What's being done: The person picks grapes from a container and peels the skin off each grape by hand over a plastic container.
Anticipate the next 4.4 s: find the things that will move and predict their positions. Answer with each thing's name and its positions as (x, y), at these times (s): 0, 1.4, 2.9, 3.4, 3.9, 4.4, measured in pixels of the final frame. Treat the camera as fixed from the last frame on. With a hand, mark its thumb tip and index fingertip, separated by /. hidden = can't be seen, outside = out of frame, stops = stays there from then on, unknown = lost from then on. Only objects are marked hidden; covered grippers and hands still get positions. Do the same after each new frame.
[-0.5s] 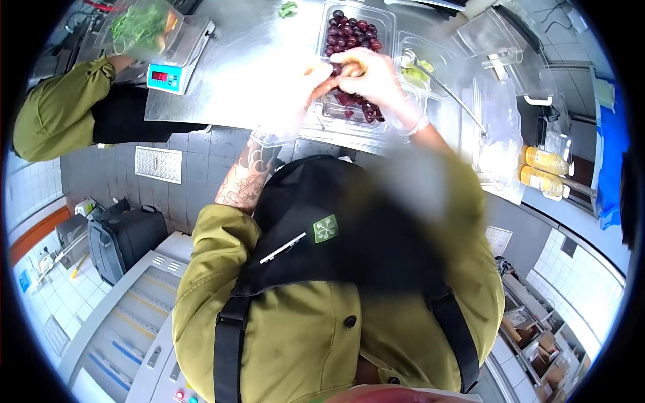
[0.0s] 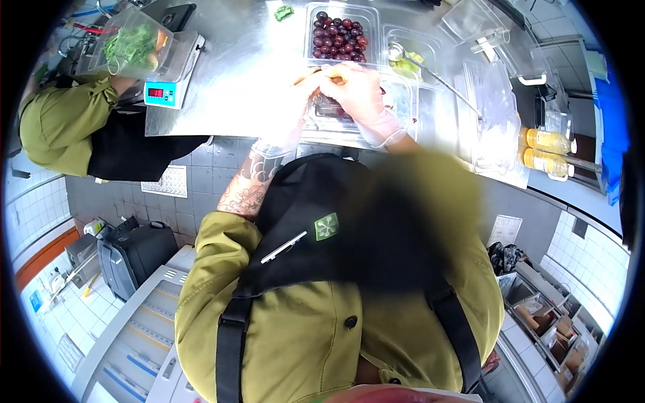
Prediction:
grape: (337, 80) (322, 95) (328, 83) (329, 91) (416, 57) hidden
left hand: (321, 76)/(325, 70) (311, 100)/(318, 92) (314, 82)/(319, 77) (322, 90)/(327, 89) (316, 92)/(326, 80) (321, 99)/(322, 92)
right hand: (322, 82)/(327, 73) (321, 108)/(330, 102) (333, 84)/(326, 81) (332, 97)/(329, 95) (422, 65)/(423, 55) (360, 46)/(344, 39)

